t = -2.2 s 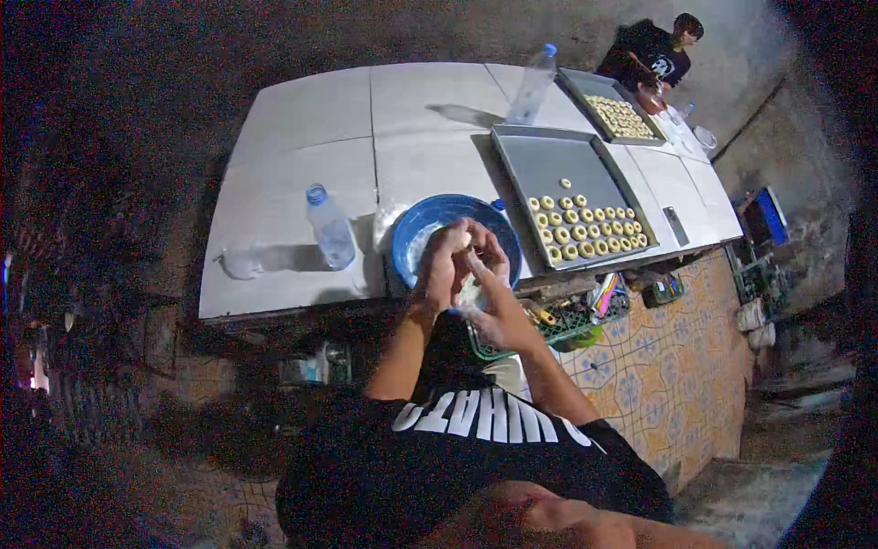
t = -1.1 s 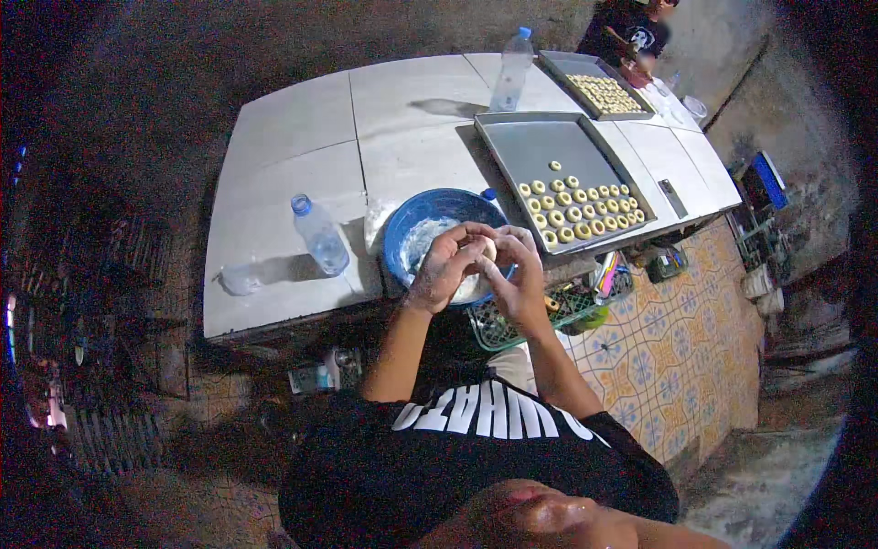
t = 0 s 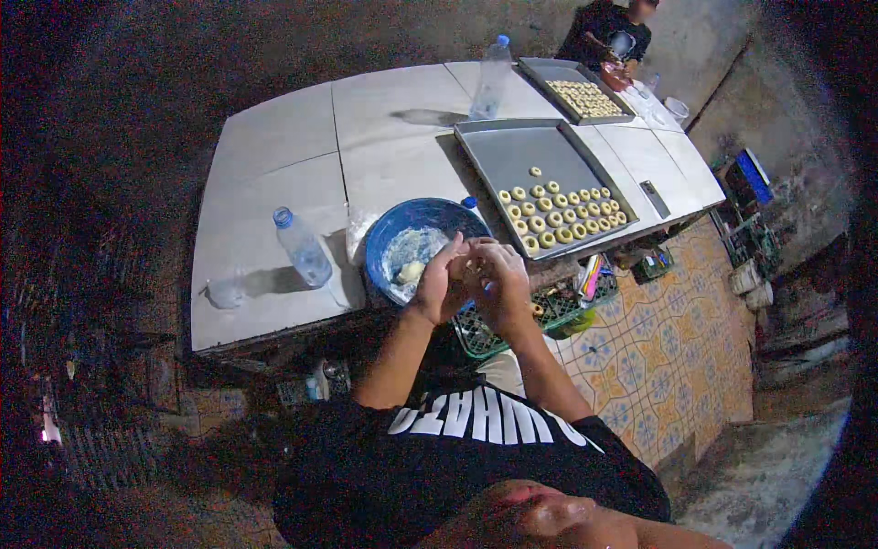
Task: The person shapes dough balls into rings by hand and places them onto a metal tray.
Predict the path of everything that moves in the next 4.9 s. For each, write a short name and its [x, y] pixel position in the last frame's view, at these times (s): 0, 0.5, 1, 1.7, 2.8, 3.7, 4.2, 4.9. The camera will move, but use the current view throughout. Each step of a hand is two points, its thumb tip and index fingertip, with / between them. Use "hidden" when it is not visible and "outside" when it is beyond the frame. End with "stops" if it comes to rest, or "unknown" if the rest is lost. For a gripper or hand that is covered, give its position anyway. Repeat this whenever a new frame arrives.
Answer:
small pale dough piece: hidden [450, 255] [447, 253] [447, 278] [447, 286] hidden hidden hidden
left hand: [457, 232]/[484, 242] [446, 228]/[479, 234] [442, 225]/[475, 228] [445, 232]/[475, 237] [441, 243]/[452, 265] [458, 243]/[466, 263] [462, 247]/[470, 257] [470, 233]/[476, 250]
right hand: [475, 271]/[476, 247] [460, 282]/[454, 258] [447, 287]/[452, 256] [446, 309]/[448, 277] [446, 303]/[442, 281] [503, 263]/[449, 267] [484, 270]/[448, 262] [454, 288]/[456, 254]

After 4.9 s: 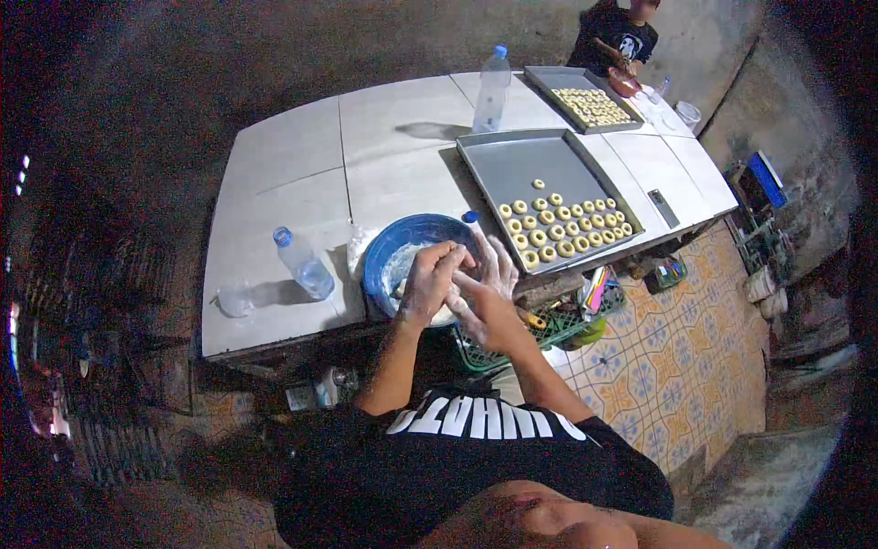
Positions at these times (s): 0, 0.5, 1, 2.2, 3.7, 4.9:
small pale dough piece: hidden [495, 282] hidden hidden [458, 279] hidden
left hand: [461, 250]/[468, 266] [477, 248]/[490, 274] [461, 255]/[469, 278] [464, 252]/[468, 272] [475, 266]/[473, 285] [463, 255]/[471, 290]
right hand: [444, 304]/[448, 271] [504, 294]/[476, 272] [502, 274]/[464, 272] [481, 289]/[460, 273] [472, 323]/[459, 296] [486, 309]/[463, 295]

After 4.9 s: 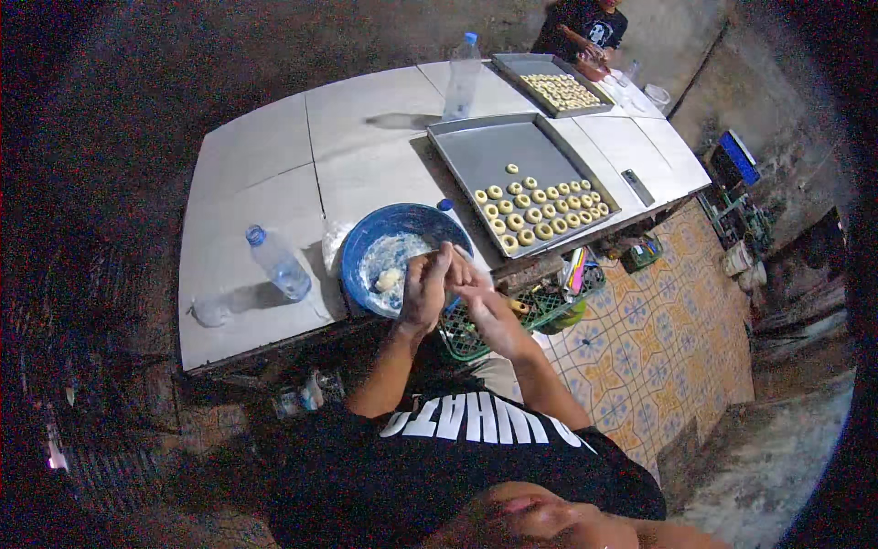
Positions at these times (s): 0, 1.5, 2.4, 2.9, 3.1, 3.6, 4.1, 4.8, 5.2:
small pale dough piece: hidden [466, 265] [459, 269] [453, 267] [453, 269] [427, 256] [426, 296] [416, 252] hidden
left hand: [445, 243]/[455, 279] [462, 275]/[457, 264] [459, 276]/[455, 269] [453, 272]/[450, 267] [450, 270]/[447, 260] [444, 241]/[453, 232] [413, 255]/[434, 258] [430, 247]/[440, 231] [430, 239]/[445, 241]
right hand: [472, 297]/[447, 284] [466, 277]/[465, 264] [466, 278]/[463, 258] [459, 279]/[459, 258] [454, 285]/[457, 270] [431, 296]/[431, 264] [436, 314]/[419, 280] [461, 252]/[424, 247] [444, 282]/[421, 262]

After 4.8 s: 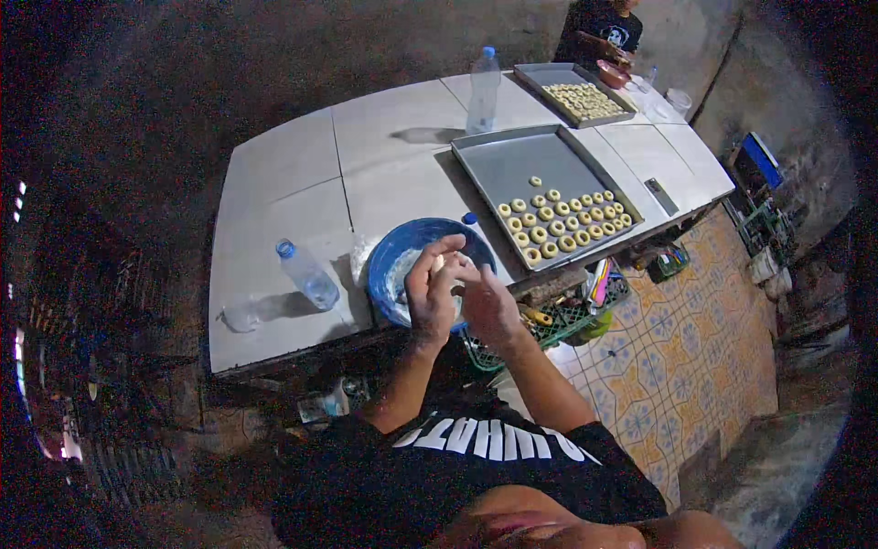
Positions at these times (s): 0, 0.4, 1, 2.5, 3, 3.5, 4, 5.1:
small pale dough piece: [439, 266] hidden hidden [465, 278] [457, 285] [449, 293] [455, 286] [458, 288]
left hand: [452, 262]/[462, 247] [451, 255]/[466, 257] [447, 265]/[462, 266] [452, 271]/[471, 262] [456, 279]/[472, 272] [445, 268]/[456, 279] [439, 253]/[451, 265] [446, 243]/[455, 249]
right hand: [482, 267]/[447, 261] [465, 296]/[444, 276] [464, 288]/[446, 273] [493, 289]/[474, 274] [487, 287]/[455, 288] [468, 295]/[449, 291] [483, 278]/[452, 285] [467, 286]/[446, 287]

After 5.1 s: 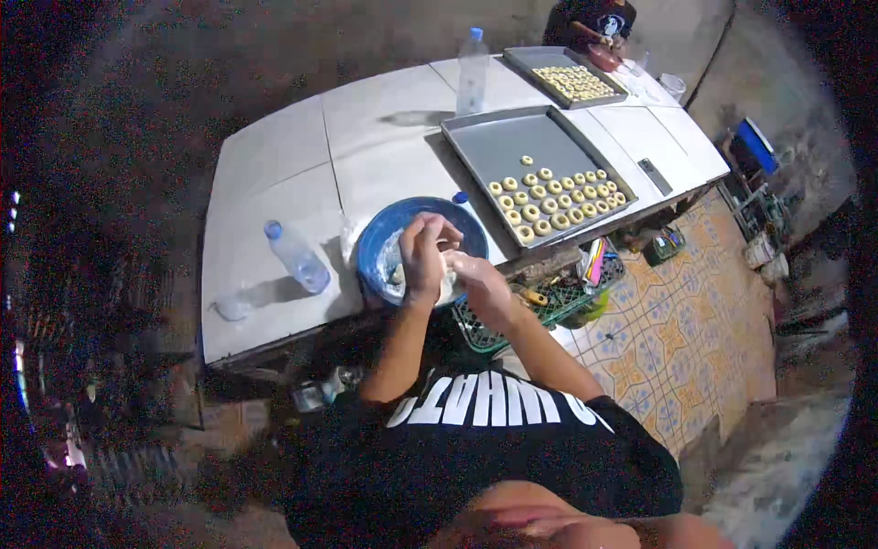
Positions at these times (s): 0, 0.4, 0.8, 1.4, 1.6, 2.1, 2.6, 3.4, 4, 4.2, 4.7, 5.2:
small pale dough piece: [447, 264] [435, 267] [437, 253] [438, 270] [444, 250] [455, 224] [458, 230] [461, 240] [458, 240] [463, 241] [463, 239] [460, 248]
left hand: [434, 218]/[444, 224] [420, 221]/[437, 230] [422, 221]/[440, 228] [414, 225]/[428, 233] [420, 225]/[433, 227] [435, 226]/[450, 217] [453, 231]/[450, 221] [445, 230]/[461, 234] [448, 236]/[461, 239] stops
right hand: [456, 261]/[435, 263] [450, 270]/[431, 263] [451, 262]/[435, 257] [443, 268]/[431, 268] [444, 256]/[435, 255] [454, 236]/[457, 227] [460, 241]/[463, 230] [467, 250]/[468, 232] [464, 254]/[467, 235] [464, 253]/[468, 235] [461, 253]/[466, 235] [463, 260]/[467, 240]

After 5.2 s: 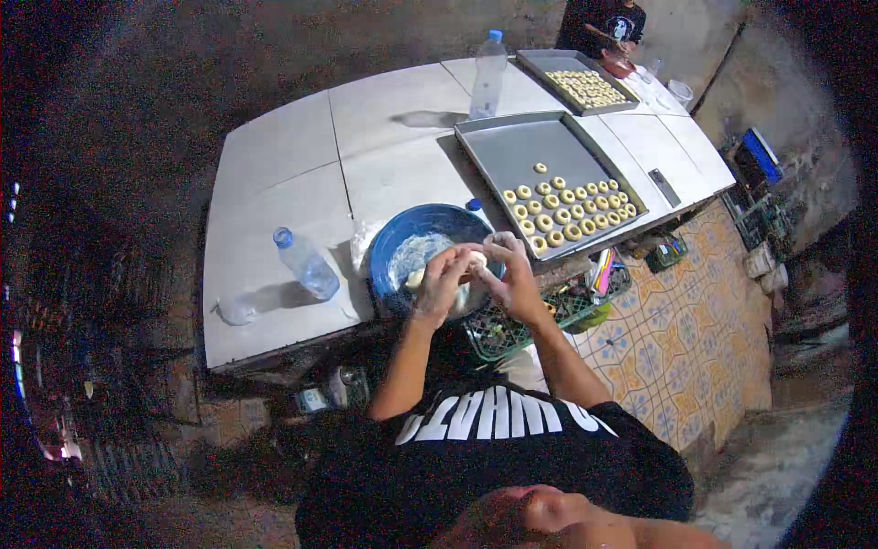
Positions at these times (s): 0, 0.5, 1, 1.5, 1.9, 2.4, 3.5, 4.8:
small pale dough piece: [476, 259] [484, 260] [472, 267] [492, 266] [508, 271] hidden [460, 267] [477, 267]
left hand: [468, 253]/[478, 250] [476, 260]/[488, 255] [466, 263]/[472, 264] [481, 267]/[485, 266] [498, 261]/[510, 265] [481, 266]/[490, 271] [440, 255]/[466, 261] [434, 275]/[461, 260]
right hand: [479, 272]/[484, 252] [489, 271]/[493, 250] [476, 279]/[477, 255] [484, 284]/[488, 261] [512, 282]/[519, 267] [489, 287]/[491, 270] [468, 278]/[470, 258] [480, 275]/[480, 252]

